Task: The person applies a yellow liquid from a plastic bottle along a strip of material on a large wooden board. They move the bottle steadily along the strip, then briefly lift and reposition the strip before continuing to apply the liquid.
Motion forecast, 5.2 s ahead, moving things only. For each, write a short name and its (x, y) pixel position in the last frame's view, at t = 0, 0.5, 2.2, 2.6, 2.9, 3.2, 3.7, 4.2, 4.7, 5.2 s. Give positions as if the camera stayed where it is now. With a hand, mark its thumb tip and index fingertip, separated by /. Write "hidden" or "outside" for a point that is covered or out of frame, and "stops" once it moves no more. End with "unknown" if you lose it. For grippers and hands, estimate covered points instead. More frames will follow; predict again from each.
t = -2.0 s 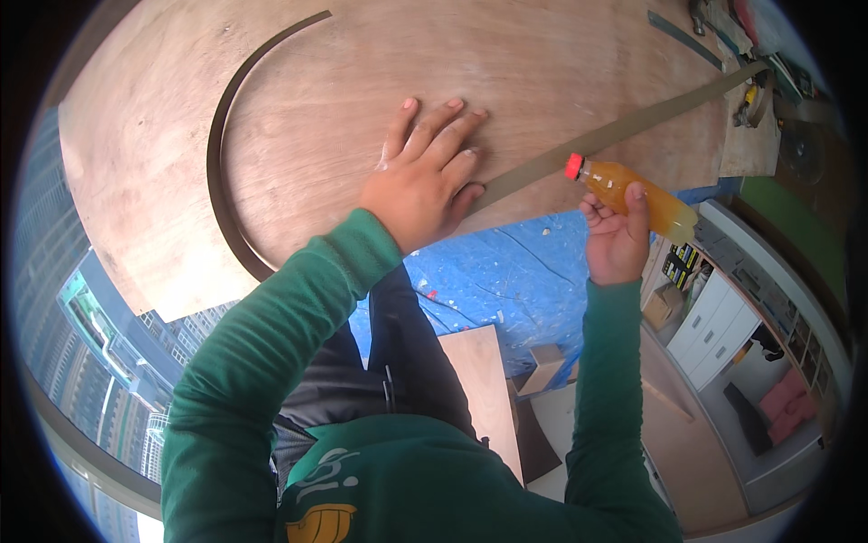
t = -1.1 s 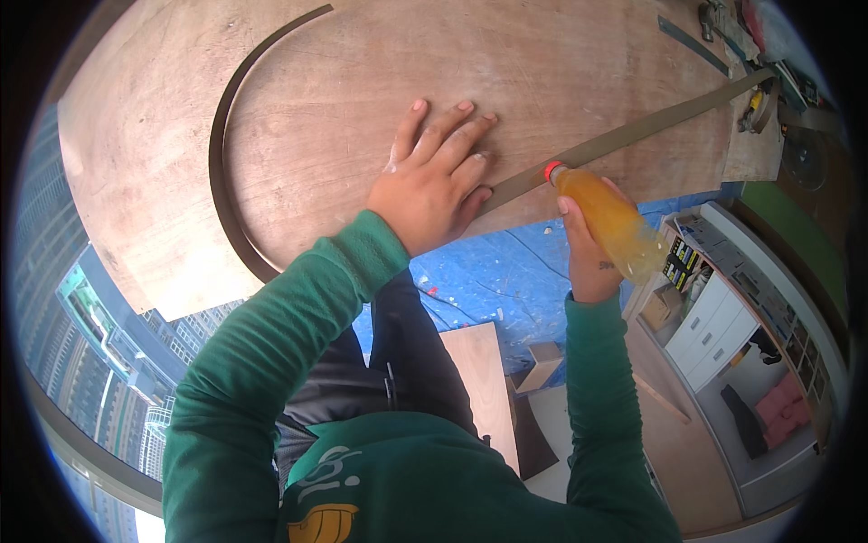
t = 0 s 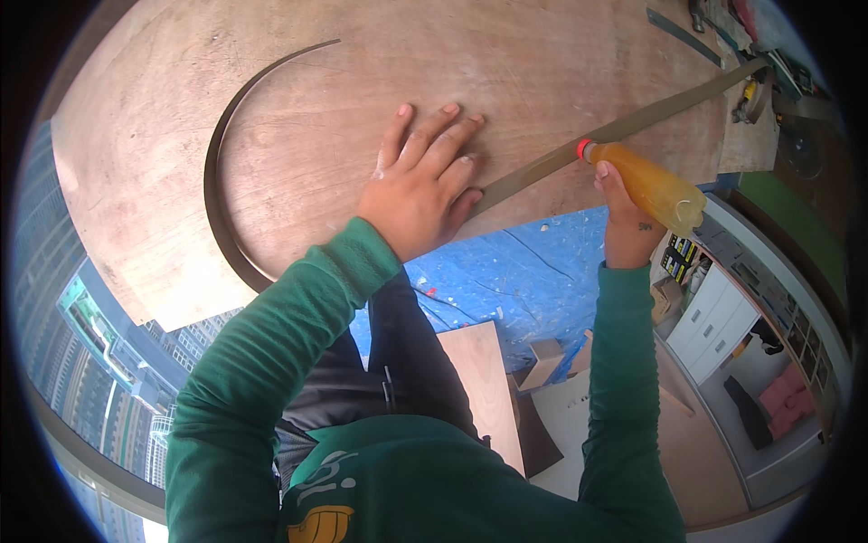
plastic bottle of yellow glue with red cap: (643, 183) (641, 181) (613, 204) (600, 197) (554, 219) (580, 204) (536, 231) (522, 249) (595, 208) (620, 185)
long brown edge banding strip: (505, 187) (505, 186) (444, 232) (409, 215) (404, 219) (403, 219) (408, 218) (408, 218) (408, 215) (413, 213)
left hand: (469, 194)/(473, 165) (469, 194)/(472, 166) (385, 272)/(385, 255) (343, 244)/(318, 265) stops
right hand: (594, 168)/(610, 156) (595, 161)/(610, 151) (568, 177)/(582, 172) (548, 174)/(571, 167) (492, 200)/(517, 182) (511, 189)/(532, 176) (492, 197)/(510, 186) (483, 217)/(501, 204) (543, 180)/(563, 171) (570, 159)/(583, 158)

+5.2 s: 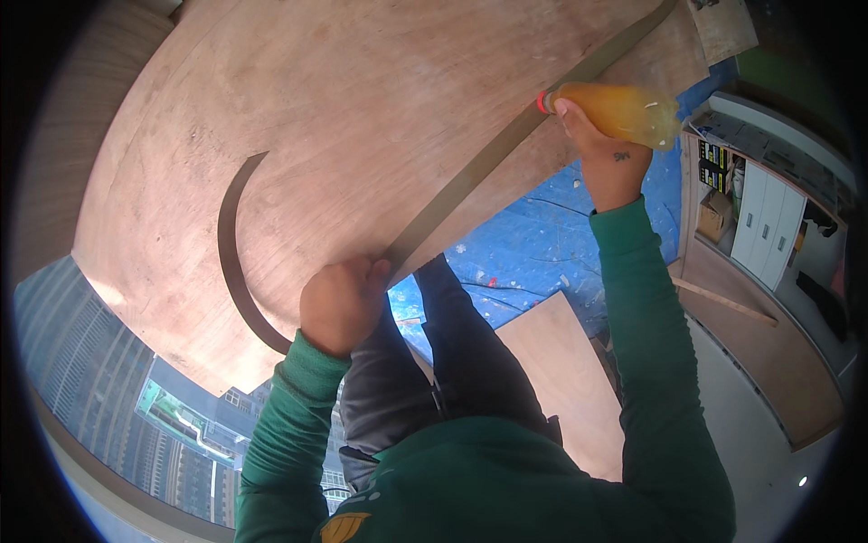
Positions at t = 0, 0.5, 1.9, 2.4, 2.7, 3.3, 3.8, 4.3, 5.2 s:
plastic bottle of yellow glue with red cap: (610, 113) (616, 109) (579, 191) (563, 190) (535, 233) (504, 258) (526, 229) (504, 248) (484, 248)
long brown edge banding strip: (434, 213) (435, 215) (428, 226) (427, 228) (426, 230) (421, 237) (425, 231) (423, 233) (410, 243)
right hand: (552, 107)/(566, 102) (553, 103)/(569, 100) (577, 185)/(553, 167) (546, 189)/(535, 169) (482, 240)/(504, 193) (459, 253)/(470, 216) (476, 221)/(493, 190) (458, 233)/(478, 193) (424, 239)/(449, 211)

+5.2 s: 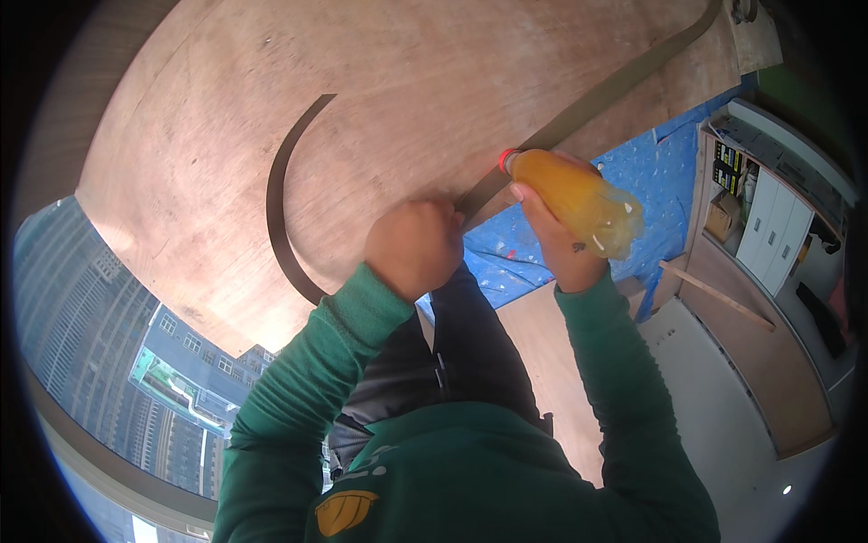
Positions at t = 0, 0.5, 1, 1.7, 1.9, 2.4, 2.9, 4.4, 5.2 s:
plastic bottle of yellow glue with red cap: (572, 198) (563, 216) (577, 218) (589, 198) (619, 156) (530, 236) (641, 227) (657, 153) (641, 167)
long brown edge banding strip: (484, 190) (478, 197) (484, 191) (494, 182) (509, 167) (532, 145) (541, 126) (579, 127) (557, 139)
left hand: (457, 217)/(439, 230) (458, 217)/(441, 230) (458, 218)/(440, 230) (454, 214)/(436, 231) (449, 214)/(432, 234) (449, 214)/(435, 234) (439, 230)/(432, 228) (550, 140)/(532, 130) (529, 157)/(520, 144)
right hand: (516, 182)/(540, 160) (506, 204)/(537, 169) (519, 209)/(546, 178) (541, 178)/(552, 166) (569, 137)/(583, 135) (496, 220)/(529, 184) (645, 223)/(619, 207) (666, 144)/(642, 133) (605, 143)/(619, 137)

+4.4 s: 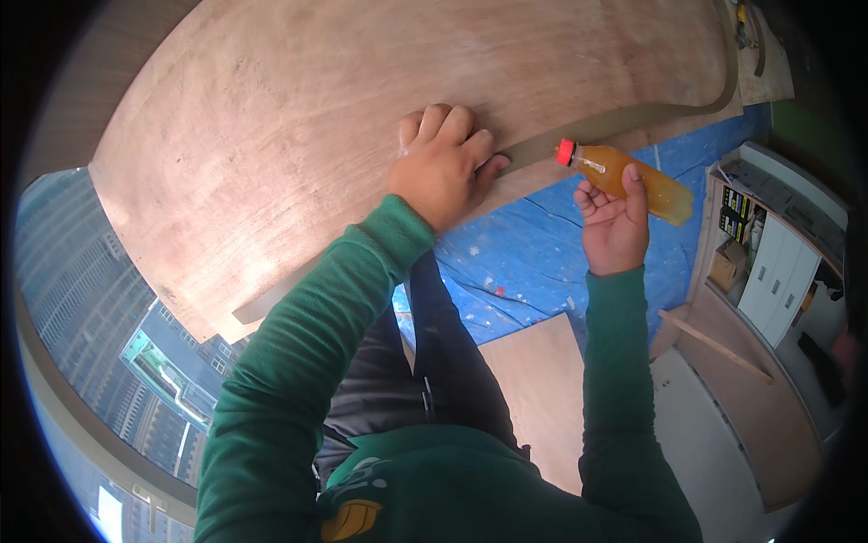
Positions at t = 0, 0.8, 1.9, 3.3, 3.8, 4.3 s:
plastic bottle of yellow glue with red cap: (627, 179) (599, 193) (624, 164) (609, 190) (632, 159) (521, 237)
long brown edge banding strip: (532, 149) (504, 161) (490, 174) (491, 179) (498, 174) (504, 173)
left hand: (500, 163)/(479, 152) (475, 180)/(463, 166) (303, 291)/(287, 269) (296, 298)/(285, 273) stops
right hand: (634, 168)/(611, 159) (559, 166)/(578, 161) (567, 147)/(586, 140) (557, 174)/(576, 163) (585, 142)/(601, 137) (463, 228)/(490, 192)

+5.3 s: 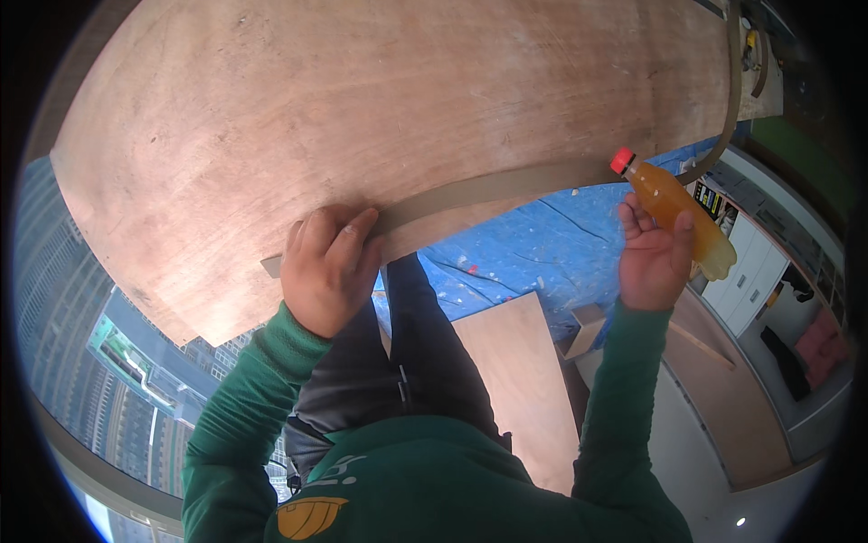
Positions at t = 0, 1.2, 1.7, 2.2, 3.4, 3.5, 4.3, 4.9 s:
plastic bottle of yellow glue with red cap: (674, 213) (671, 249) (671, 248) (666, 243) (648, 181) (646, 177) (652, 140) (656, 138)
long brown edge banding strip: (529, 179) (466, 138) outside (357, 41) outside outside outside outside
left hand: (368, 245)/(369, 211) (187, 304)/(176, 290) (168, 340)/(147, 334) (191, 307)/(173, 291) (189, 281)/(177, 252) (190, 281)/(177, 252) (199, 277)/(185, 247) (200, 274)/(188, 244)
right hand: (689, 217)/(665, 185) (691, 265)/(664, 223) (681, 260)/(653, 222) (679, 254)/(651, 217) (655, 156)/(602, 161) (652, 151)/(598, 154) (648, 129)/(590, 131) (645, 168)/(630, 167)

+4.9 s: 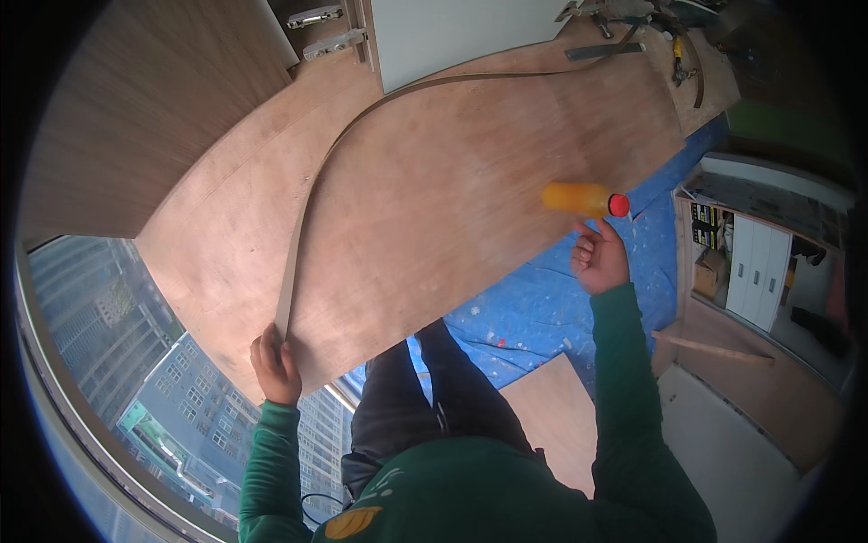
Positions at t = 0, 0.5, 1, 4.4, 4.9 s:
long brown edge banding strip: (366, 111) (379, 98) (409, 89) (497, 36) (582, 10)
left hand: (281, 346)/(271, 324) (273, 335)/(261, 313) (241, 301)/(230, 282) unknown
right hand: (593, 219)/(582, 223) (630, 289)/(632, 275) (557, 353)/(557, 352) outside/(604, 6) outside

